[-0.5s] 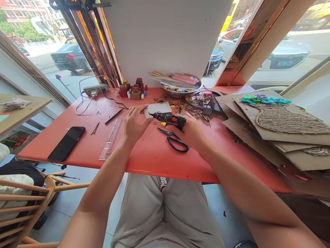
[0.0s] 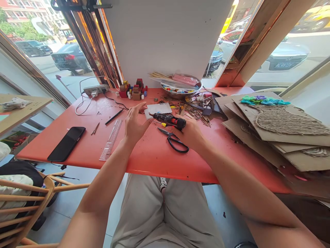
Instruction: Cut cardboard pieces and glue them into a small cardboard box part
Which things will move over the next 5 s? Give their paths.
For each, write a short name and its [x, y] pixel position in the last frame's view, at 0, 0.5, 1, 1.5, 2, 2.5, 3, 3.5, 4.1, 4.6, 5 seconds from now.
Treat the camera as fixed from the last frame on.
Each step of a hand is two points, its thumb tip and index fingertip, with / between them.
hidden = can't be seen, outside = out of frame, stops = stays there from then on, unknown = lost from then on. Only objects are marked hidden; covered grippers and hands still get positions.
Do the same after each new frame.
small folded cardboard box part: [148, 114] [148, 113] [147, 113] [147, 114] [147, 113] [149, 114] [140, 106] [147, 110] [157, 114] [161, 119] [160, 120]
hot glue gun: [170, 121] [170, 120] [169, 121] [169, 121] [168, 121] [169, 121] [204, 98] [203, 120] [197, 119] [206, 128] [206, 128]
left hand: [153, 117]/[145, 104] [153, 117]/[143, 103] [152, 117]/[144, 104] [150, 116]/[143, 104] [150, 117]/[143, 104] [151, 116]/[144, 105] [139, 106]/[130, 100] [145, 109]/[140, 105] [159, 121]/[146, 111] [163, 124]/[154, 115] [158, 126]/[154, 113]
right hand: [161, 126]/[165, 125] [161, 125]/[168, 126] [160, 127]/[168, 127] [159, 128]/[168, 127] [159, 128]/[167, 127] [160, 127]/[168, 126] [188, 101]/[188, 109] [203, 130]/[202, 124] [191, 121]/[183, 113] [161, 129]/[154, 131] [159, 127]/[161, 114]

